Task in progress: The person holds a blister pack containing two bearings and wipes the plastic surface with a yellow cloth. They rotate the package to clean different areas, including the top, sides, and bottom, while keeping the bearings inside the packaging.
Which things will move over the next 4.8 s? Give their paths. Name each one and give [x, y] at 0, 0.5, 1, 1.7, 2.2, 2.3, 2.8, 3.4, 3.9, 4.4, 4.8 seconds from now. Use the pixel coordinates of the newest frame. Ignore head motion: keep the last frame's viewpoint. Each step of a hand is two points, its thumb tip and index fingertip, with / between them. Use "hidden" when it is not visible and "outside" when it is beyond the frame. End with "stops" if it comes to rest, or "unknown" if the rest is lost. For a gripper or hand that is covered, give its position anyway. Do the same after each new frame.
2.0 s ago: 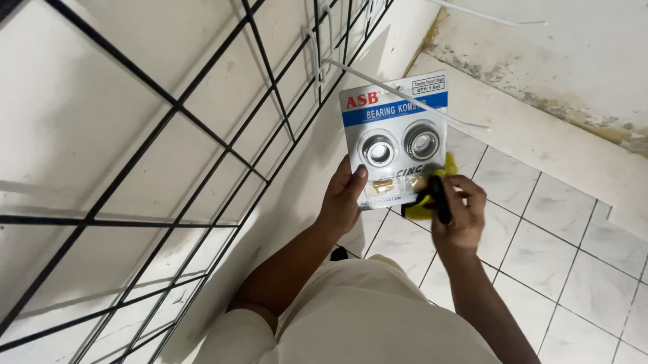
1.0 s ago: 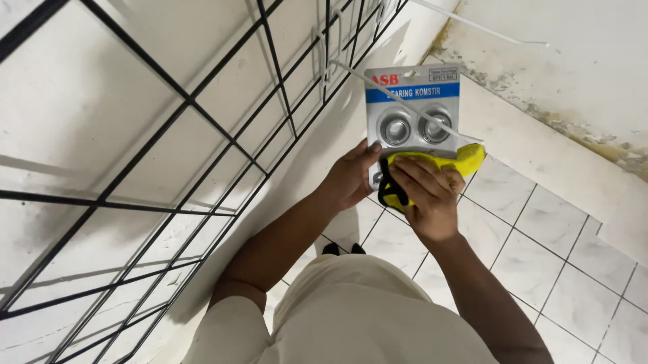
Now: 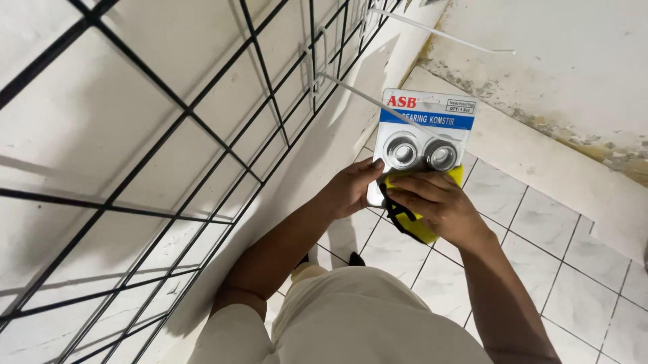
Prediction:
yellow cloth with black trim: [418, 203] [417, 209] [408, 199] [409, 207] [413, 207] [416, 203] [409, 205] [411, 201] [427, 187] stops
left hand: [382, 160]/[395, 164] [381, 166]/[388, 175] [363, 162]/[381, 173] [386, 201]/[384, 162] [391, 205]/[387, 168] [380, 185]/[391, 181] [368, 169]/[386, 170] [385, 207]/[377, 171] [369, 181]/[387, 178] [371, 165]/[386, 176] [375, 167]/[389, 178]
right hand: [406, 201]/[389, 196] [409, 205]/[387, 196] [381, 204]/[374, 194] [388, 201]/[382, 200] [395, 210]/[389, 201] [387, 211]/[383, 205] [395, 207]/[389, 197] [390, 208]/[390, 193] [372, 201]/[383, 191] [374, 205]/[382, 190] [376, 205]/[385, 192]

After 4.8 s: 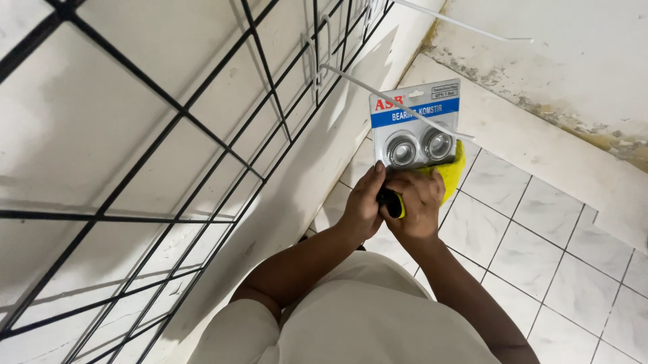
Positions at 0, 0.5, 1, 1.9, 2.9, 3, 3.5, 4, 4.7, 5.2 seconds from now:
ASB bearing blister pack: [418, 145] [417, 144] [422, 150] [421, 147] [416, 145] [408, 141] [412, 143] [416, 147] [422, 156] [422, 160]
yellow cloth with black trim: [428, 180] [426, 185] [428, 189] [425, 192] [426, 192] [421, 193] [423, 190] [421, 199] [416, 208] [438, 219]
left hand: [377, 161]/[391, 173] [371, 164]/[389, 170] [375, 172]/[395, 174] [374, 162]/[392, 162] [372, 163]/[387, 155] [364, 160]/[378, 150] [369, 167]/[383, 156] [372, 167]/[388, 157] [390, 205]/[378, 166] [368, 167]/[383, 164]
right hand: [378, 200]/[387, 187] [386, 198]/[383, 189] [394, 197]/[388, 192] [419, 199]/[401, 185] [420, 188]/[419, 179] [420, 188]/[424, 174] [409, 202]/[417, 171] [412, 207]/[414, 181] [427, 225]/[396, 190] [478, 241]/[418, 203]

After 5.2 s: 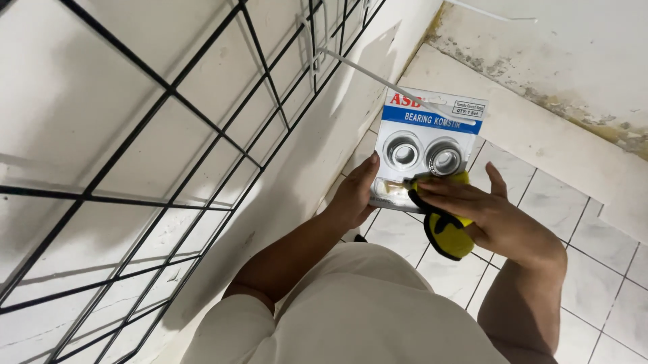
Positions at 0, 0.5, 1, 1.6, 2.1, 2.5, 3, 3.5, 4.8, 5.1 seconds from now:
ASB bearing blister pack: [426, 153] [423, 150] [421, 151] [425, 163] [429, 170] [428, 168] [414, 145] [413, 151] [425, 163] [422, 161]
yellow cloth with black trim: [442, 212] [451, 212] [452, 208] [476, 185] [478, 196] [478, 185] [436, 201] [440, 209] [449, 211] [446, 211]
left hand: [372, 159]/[386, 157] [376, 162]/[389, 157] [373, 161]/[387, 157] [377, 170]/[391, 168] [380, 178]/[391, 182] [373, 170]/[391, 170] [344, 159]/[386, 148] [351, 166]/[383, 162] [381, 209]/[374, 167] [384, 206]/[371, 164]
right hand: [482, 235]/[422, 196] [456, 216]/[454, 192] [462, 185]/[467, 174] [491, 180]/[484, 156] [492, 180]/[488, 162] [485, 180]/[487, 168] [439, 178]/[452, 173] [459, 178]/[470, 169] [460, 185]/[455, 169] [454, 186]/[444, 176]

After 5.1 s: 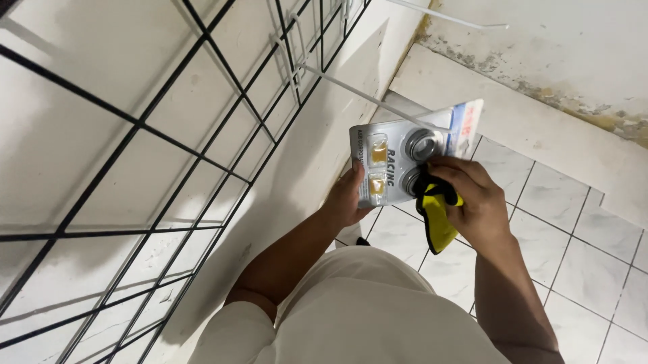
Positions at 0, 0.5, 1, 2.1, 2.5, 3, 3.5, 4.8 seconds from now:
ASB bearing blister pack: [413, 157] [411, 157] [414, 159] [397, 165] [396, 168] [384, 165] [387, 175] [389, 186]
yellow cloth with black trim: [436, 207] [431, 199] [436, 197] [428, 196] [431, 195] [412, 198] [420, 195] [422, 198]
left hand: [379, 205]/[363, 163] [380, 191]/[370, 166] [385, 194]/[373, 174] [340, 168]/[367, 167] [336, 167]/[366, 164] [322, 167]/[355, 165] [326, 175]/[359, 173] [329, 189]/[357, 192]
right hand: [443, 181]/[432, 172] [442, 180]/[436, 163] [452, 174]/[449, 160] [449, 175]/[451, 158] [447, 174]/[447, 158] [419, 186]/[414, 166] [438, 169]/[437, 149] [430, 161]/[422, 142]

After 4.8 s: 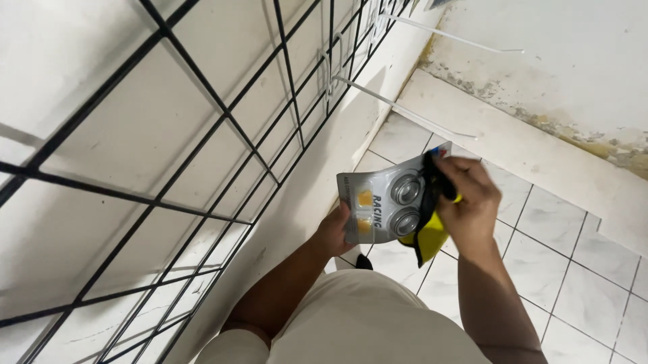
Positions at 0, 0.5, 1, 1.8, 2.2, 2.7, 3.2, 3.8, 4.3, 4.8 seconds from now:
ASB bearing blister pack: [397, 203] [398, 204] [391, 195] [405, 213] [389, 177] [414, 196] [402, 192] [408, 183] [413, 191] [411, 180]
yellow cloth with black trim: [431, 214] [434, 216] [430, 218] [453, 214] [424, 222] [470, 192] [474, 184] [420, 182] [421, 193] [420, 182]
left hand: [338, 205]/[365, 208] [339, 201]/[365, 205] [330, 193]/[358, 195] [349, 195]/[376, 202] [330, 180]/[359, 176] [335, 216]/[384, 186] [369, 238]/[358, 197] [377, 224]/[373, 186] [378, 239]/[367, 197] [366, 192]/[386, 171]
right hand: [439, 180]/[432, 162] [450, 177]/[441, 159] [443, 193]/[439, 175] [459, 190]/[457, 175] [431, 217]/[439, 203] [463, 184]/[480, 167] [474, 170]/[490, 157] [384, 222]/[387, 192] [408, 223]/[400, 205] [375, 217]/[390, 170]

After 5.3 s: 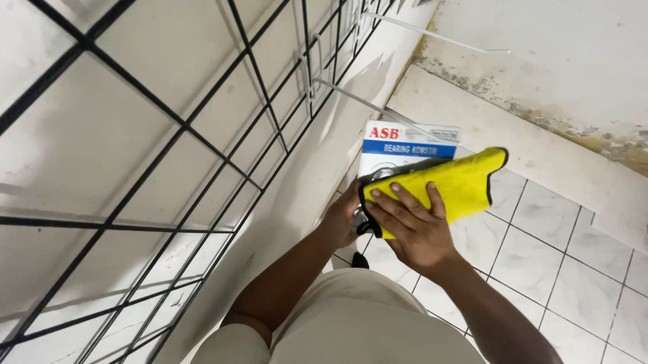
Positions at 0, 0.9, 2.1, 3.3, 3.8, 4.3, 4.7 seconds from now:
yellow cloth with black trim: [432, 193] [406, 210] [403, 194] [424, 193] [420, 201] [418, 203] [429, 215]
left hand: [381, 226]/[369, 177] [369, 222]/[360, 190] [361, 187]/[367, 167] [348, 186]/[365, 173] [348, 180]/[369, 173] [346, 177]/[369, 173] [339, 181]/[364, 175]
right hand: [374, 228]/[366, 207] [379, 235]/[385, 195] [381, 217]/[386, 209] [405, 223]/[407, 189] [410, 227]/[406, 192] [402, 233]/[399, 198] [432, 226]/[432, 186]

